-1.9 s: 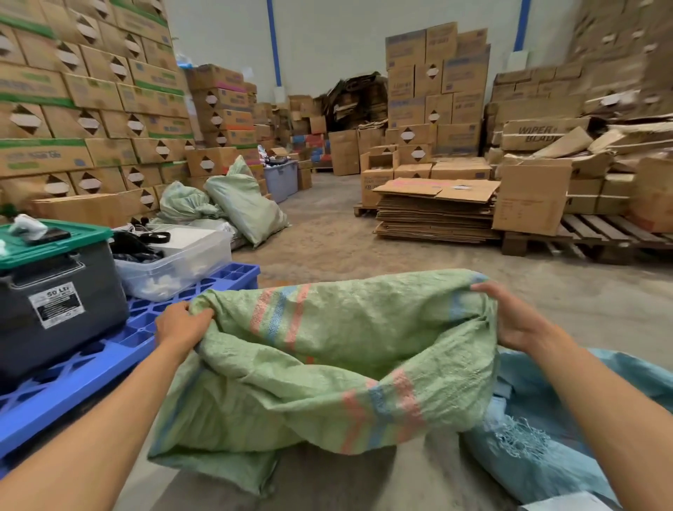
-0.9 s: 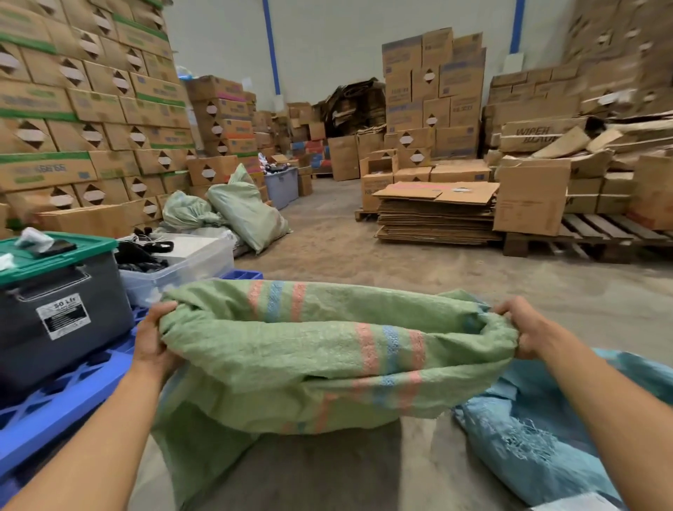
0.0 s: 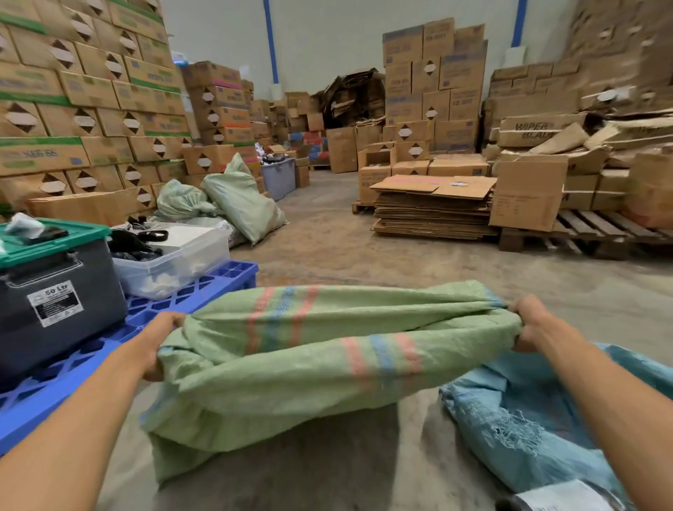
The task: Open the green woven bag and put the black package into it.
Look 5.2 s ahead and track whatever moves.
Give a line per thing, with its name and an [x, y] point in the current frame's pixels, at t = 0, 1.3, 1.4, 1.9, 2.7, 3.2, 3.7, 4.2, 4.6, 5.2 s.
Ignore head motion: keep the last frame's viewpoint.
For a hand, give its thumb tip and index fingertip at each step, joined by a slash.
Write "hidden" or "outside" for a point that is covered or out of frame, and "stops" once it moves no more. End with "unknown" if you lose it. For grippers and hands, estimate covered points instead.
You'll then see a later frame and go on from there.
green woven bag with stripes: [321, 363] [343, 345] [343, 352] [344, 370] [325, 371] [330, 365] [329, 361] [308, 362] [295, 374] [307, 417]
left hand: [192, 336]/[195, 339] [214, 289]/[212, 287] [209, 289]/[212, 292] [227, 307]/[236, 311] [214, 306]/[211, 305] [174, 288]/[228, 280] [257, 302]/[255, 275] [218, 295]/[225, 290] [201, 327]/[203, 322] outside
right hand: [511, 323]/[492, 320] [463, 302]/[461, 307] [465, 296]/[455, 303] [521, 306]/[511, 309] [451, 303]/[437, 306] [483, 285]/[470, 298] [340, 344]/[350, 301] [321, 361]/[335, 360] [357, 343]/[343, 290] [325, 358]/[357, 313]

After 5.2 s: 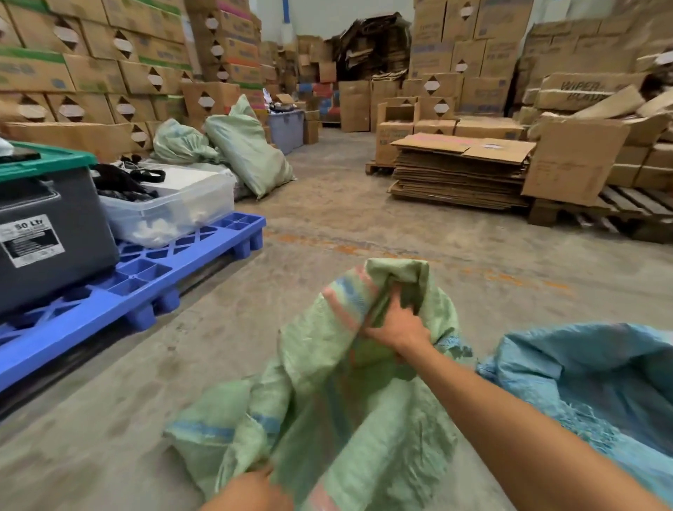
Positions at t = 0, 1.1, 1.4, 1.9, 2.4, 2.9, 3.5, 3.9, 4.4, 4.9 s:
green woven bag with stripes: [336, 400] [337, 440] [333, 471] stops
flat black taped package: hidden outside outside outside outside outside [425, 386] [303, 374] [291, 426] [311, 441]
black cylindrical package with label: outside outside outside outside outside outside [570, 384] [393, 339] [395, 384] [396, 418]
left hand: outside [296, 472]/[308, 392] [330, 411]/[331, 392] outside outside outside [427, 364]/[397, 368] [310, 352]/[292, 381] [297, 404]/[283, 446] [289, 441]/[292, 463]
right hand: [356, 329]/[396, 278] [378, 410]/[400, 346] [389, 370]/[384, 371] [561, 450]/[572, 429] outside/[627, 509] outside [571, 338]/[601, 340] [385, 327]/[412, 324] [378, 416]/[381, 402] [379, 440]/[390, 435]

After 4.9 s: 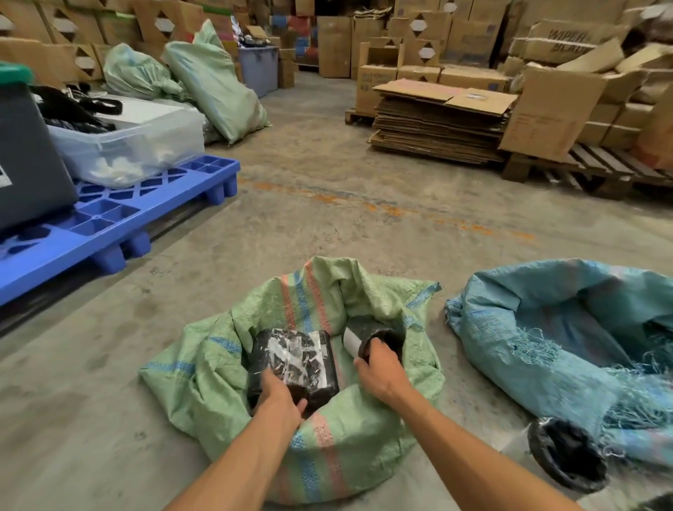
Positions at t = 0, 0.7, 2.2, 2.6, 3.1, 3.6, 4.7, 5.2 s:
green woven bag with stripes: [310, 390] [310, 390] [310, 390] [310, 390] [310, 390] [310, 390] [334, 381] [330, 382]
flat black taped package: [293, 366] [308, 366] [326, 359] stops
black cylindrical package with label: [373, 339] [371, 350] [386, 349] stops
black cylindrical package with label: [557, 456] [557, 456] [557, 456] [599, 471] [592, 381] [371, 307] [282, 353] [267, 354]
short black cylindrical package: outside outside outside outside [495, 358] [286, 327] [253, 340] hidden
left hand: [272, 366]/[275, 387] [295, 382]/[286, 379] [503, 395]/[497, 383] outside [474, 352]/[474, 340] [281, 298]/[272, 289] [236, 307]/[235, 296] [250, 306]/[248, 297]
right hand: [357, 361]/[367, 357] [359, 392]/[383, 324] [537, 360]/[530, 344] [564, 497]/[547, 440] [543, 350]/[573, 309] [363, 257]/[362, 276] [257, 346]/[314, 311] [240, 355]/[282, 317]

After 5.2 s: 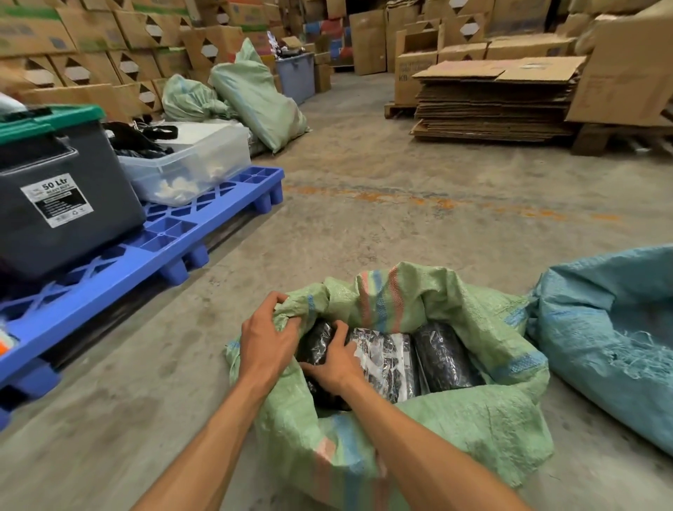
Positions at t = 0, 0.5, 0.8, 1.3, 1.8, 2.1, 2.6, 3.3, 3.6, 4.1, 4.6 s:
green woven bag with stripes: [389, 395] [387, 401] [384, 402] [461, 404] stops
black cylindrical package with label: [321, 363] [325, 366] [333, 373] [333, 373] [333, 373] [333, 373] [333, 373] [333, 373] [333, 373] hidden hidden
flat black package with shipping label: outside outside outside outside outside outside outside outside [664, 458] [386, 326] [372, 345]
round black taped package: hidden hidden hidden hidden outside outside outside outside outside [469, 293] [442, 354]
left hand: [300, 315]/[298, 306] [304, 320]/[303, 306] [322, 352]/[306, 328] [487, 367]/[480, 333] outside outside outside outside [589, 383]/[561, 334] [366, 295]/[359, 286] [352, 301]/[344, 298]
right hand: [294, 363]/[333, 323] [316, 391]/[334, 348] [350, 385]/[352, 352] [553, 334]/[541, 316] outside outside outside outside outside [457, 281]/[484, 276] [457, 336]/[470, 324]

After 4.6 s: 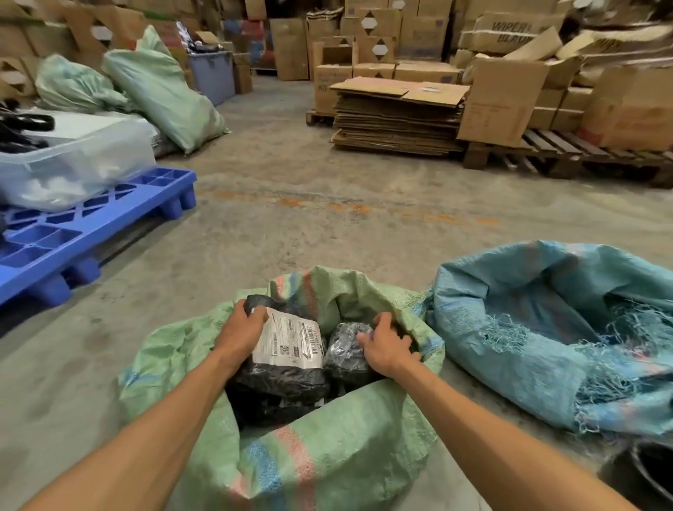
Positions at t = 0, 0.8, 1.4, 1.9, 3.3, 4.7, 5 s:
flat black package with shipping label: [282, 351] [307, 372] [314, 391] stops
round black taped package: [351, 352] [376, 354] [387, 354] stops
small round black package: hidden hidden outside [613, 501] [276, 363] stops
black cylindrical package: [641, 474] [641, 474] [646, 491] [621, 452] [342, 341] stops
left hand: [262, 308]/[256, 306] [291, 342]/[276, 324] outside/[591, 490] outside/[572, 467] [331, 327]/[350, 305] outside [667, 395]/[637, 368]
right hand: [364, 333]/[376, 321] [390, 327]/[393, 322] [624, 456]/[651, 450] [619, 451]/[628, 448] [394, 297]/[401, 290] outside outside

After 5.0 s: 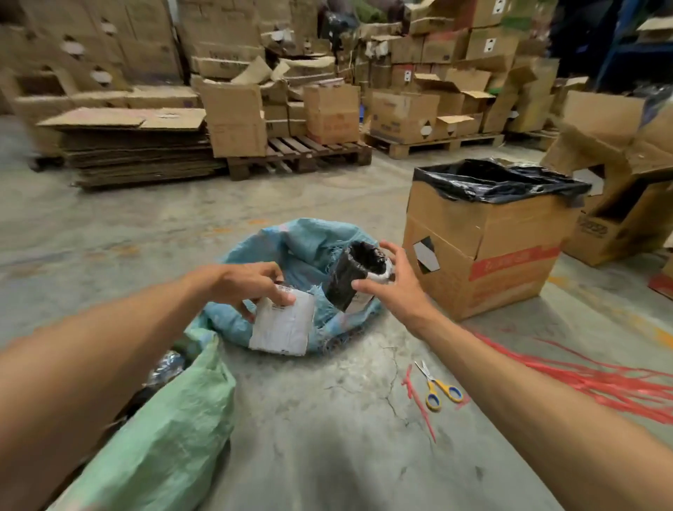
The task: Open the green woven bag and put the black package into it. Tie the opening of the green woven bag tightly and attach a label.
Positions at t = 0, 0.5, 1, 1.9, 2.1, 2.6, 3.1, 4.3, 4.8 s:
green woven bag with stripes: [163, 432] [163, 432] [163, 432] [126, 475] [132, 419] [134, 369] [115, 291] [251, 348] [241, 379]
black cylindrical package with large white label: [282, 321] outside outside outside outside outside outside hidden hidden
black cylindrical package with label: [355, 276] [124, 323] [127, 361] [134, 351] [134, 351] hidden hidden hidden hidden
left hand: [294, 300]/[285, 292] [43, 317]/[48, 343] outside outside outside outside outside [118, 230]/[138, 255] [79, 284]/[73, 269]
right hand: [352, 287]/[375, 245] [125, 303]/[166, 283] [103, 325]/[154, 338] [135, 313]/[212, 317] [173, 283]/[198, 285] [178, 209]/[186, 234] [126, 82]/[123, 97] [321, 238]/[323, 232] [342, 251]/[350, 243]

